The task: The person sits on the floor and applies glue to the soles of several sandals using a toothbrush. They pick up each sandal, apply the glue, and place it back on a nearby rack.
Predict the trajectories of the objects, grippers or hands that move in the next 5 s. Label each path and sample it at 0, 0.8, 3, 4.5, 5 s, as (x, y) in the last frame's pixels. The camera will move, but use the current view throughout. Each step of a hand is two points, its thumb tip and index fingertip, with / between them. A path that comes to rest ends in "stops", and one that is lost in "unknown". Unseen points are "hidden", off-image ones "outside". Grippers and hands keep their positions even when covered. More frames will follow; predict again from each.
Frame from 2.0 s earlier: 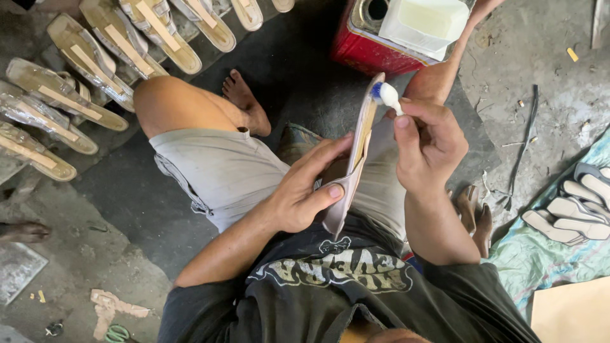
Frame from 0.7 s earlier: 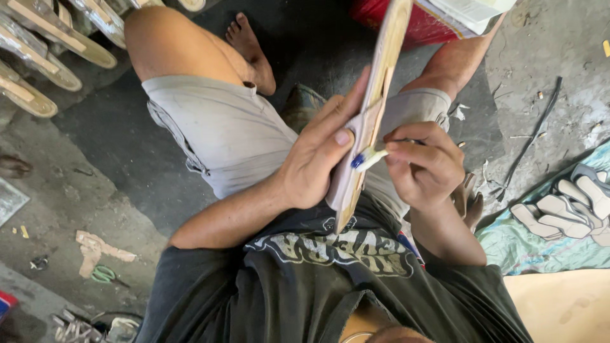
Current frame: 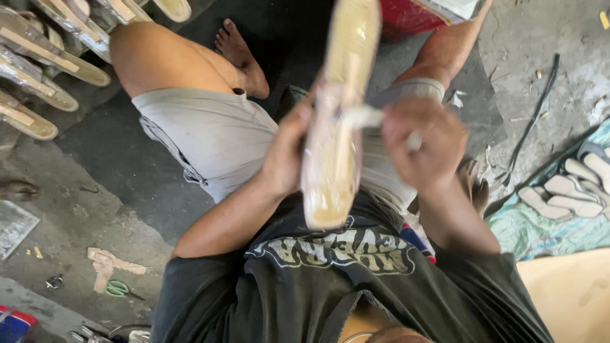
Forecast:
white and blue toothbrush: (370, 117) (394, 93) (270, 104) hidden (412, 70)
wide-strap lilac sandal with tan sole: (341, 114) (312, 114) outside stops
wide-strap lilac sandal with tan sole: hidden hidden hidden (317, 97) (342, 63)
left hand: (305, 104)/(340, 76) (347, 200)/(317, 123) outside (325, 126)/(293, 55) (346, 120)/(324, 84)
right hand: (396, 124)/(395, 122) (425, 55)/(371, 28) (250, 137)/(262, 124) outside (430, 93)/(431, 78)

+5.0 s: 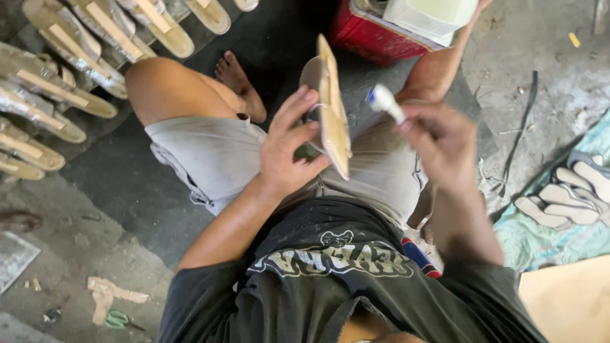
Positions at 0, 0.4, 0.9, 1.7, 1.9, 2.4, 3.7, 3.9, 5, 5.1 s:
white and blue toothbrush: (391, 107) (359, 124) (358, 135) (365, 162) (361, 157) (365, 159) hidden hidden (360, 165) (363, 163)
wide-strap lilac sandal with tan sole: (330, 107) (328, 105) (337, 121) (342, 149) (341, 151) (348, 168) (319, 157) (317, 146) (329, 136) (335, 143)
left hand: (337, 152)/(315, 126) (339, 162)/(327, 138) (343, 172)/(326, 147) (344, 193)/(325, 131) (346, 198)/(325, 124) (344, 212)/(338, 122) (306, 152)/(294, 111) (303, 140)/(294, 99) (321, 144)/(299, 87) (327, 152)/(307, 93)
right hand: (408, 125)/(407, 113) (374, 136)/(374, 127) (371, 145)/(373, 137) (376, 161)/(379, 156) (374, 156)/(378, 151) (378, 152)/(383, 148) unknown

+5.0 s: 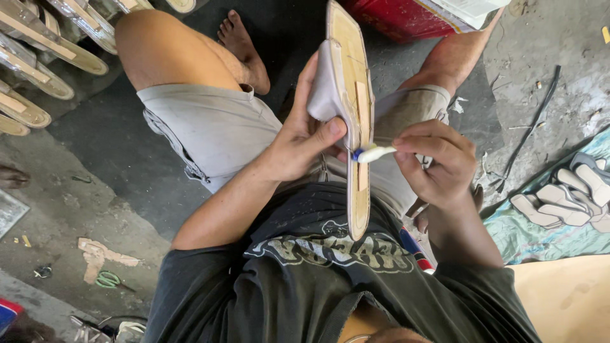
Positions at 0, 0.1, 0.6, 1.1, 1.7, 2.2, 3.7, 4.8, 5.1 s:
white and blue toothbrush: (379, 152) (383, 149) (400, 103) (387, 139) (390, 144) (388, 160) hidden (357, 147) (359, 159)
wide-strap lilac sandal with tan sole: (349, 116) (355, 124) (367, 158) (351, 122) (337, 98) (334, 95) (323, 65) (329, 85) (332, 85)
left hand: (341, 125)/(319, 56) (346, 134)/(328, 63) (356, 168)/(358, 93) (347, 130)/(324, 62) (340, 120)/(296, 51) (333, 107)/(288, 44) (338, 116)/(307, 63) (334, 103)/(320, 105) (337, 98)/(320, 90)
right hand: (397, 143)/(401, 140) (401, 144)/(402, 138) (422, 108)/(423, 100) (403, 137)/(405, 131) (409, 144)/(413, 139) (399, 157)/(405, 153) outside (374, 152)/(372, 145) (372, 159)/(375, 155)

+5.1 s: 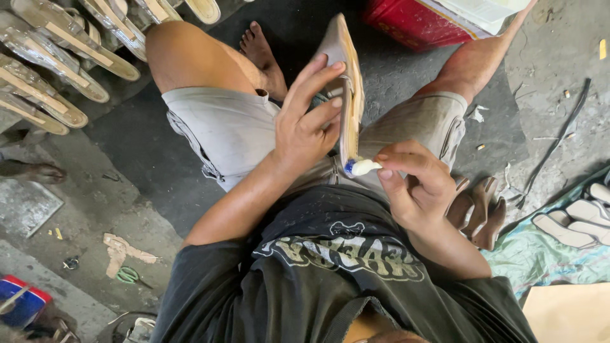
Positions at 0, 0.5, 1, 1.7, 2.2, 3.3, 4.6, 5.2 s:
white and blue toothbrush: (370, 166) (384, 145) (434, 76) (400, 120) (373, 152) (478, 128) (272, 38) (254, 78)
wide-strap lilac sandal with tan sole: (347, 95) (372, 130) (366, 130) (377, 127) (374, 112) (344, 82) (214, 46) hidden
left hand: (351, 108)/(335, 99) (369, 166)/(368, 108) (346, 171)/(372, 106) (340, 151)/(365, 91) (330, 131)/(348, 75) (291, 81)/(316, 48) (197, 131)/(109, 112) unknown
right hand: (383, 166)/(386, 163) (399, 146)/(404, 141) (447, 93)/(453, 85) (416, 117)/(422, 117) (388, 143)/(391, 141) (441, 137)/(426, 125) (265, 70)/(267, 48) (258, 128)/(273, 107)

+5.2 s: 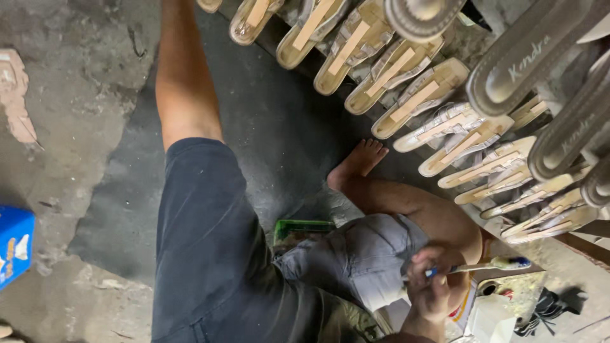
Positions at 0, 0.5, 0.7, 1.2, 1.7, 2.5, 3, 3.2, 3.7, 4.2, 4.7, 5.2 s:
white and blue toothbrush: (474, 267) (473, 275) (474, 277) (466, 300) (486, 330) outside outside outside outside outside outside outside
multi-strap lilac sandal with tan sole: hidden hidden hidden (374, 7) (493, 293) (438, 317) (464, 321) (481, 314) outside outside outside outside
right hand: (439, 281)/(440, 269) (438, 290)/(439, 275) (440, 288)/(441, 272) (428, 299)/(428, 291) outside/(452, 305) outside outside/(505, 335) outside outside outside outside outside

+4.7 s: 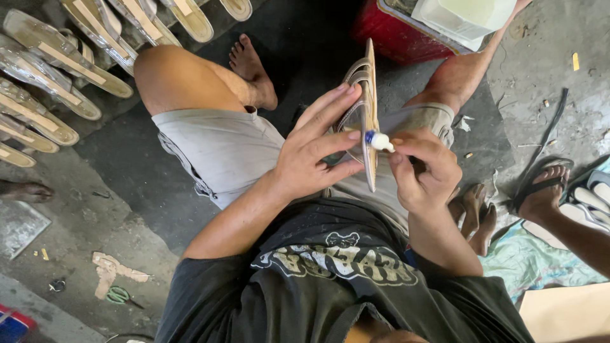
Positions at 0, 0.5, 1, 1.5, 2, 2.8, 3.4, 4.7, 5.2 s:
white and blue toothbrush: (385, 144) (383, 156) (385, 164) (394, 169) (391, 155) (392, 171) (401, 172) hidden (381, 143)
multi-strap lilac sandal with tan sole: (367, 114) (368, 139) (365, 145) (372, 181) (362, 179) (355, 178) (359, 176) (338, 148) (363, 167)
left hand: (365, 169)/(358, 132) (362, 183)/(353, 124) (361, 193)/(349, 112) (357, 205)/(368, 115) (345, 166)/(362, 115) (339, 158)/(360, 113) (341, 169)/(363, 118) (316, 132)/(322, 85) (349, 158)/(354, 102)
right hand: (398, 151)/(401, 146) (394, 156)/(401, 153) (398, 159)/(406, 154) (406, 156)/(414, 154) (402, 145)/(409, 146) (409, 160)/(411, 160) (416, 164)/(418, 162) (522, 44)/(517, 40) (399, 145)/(401, 139)

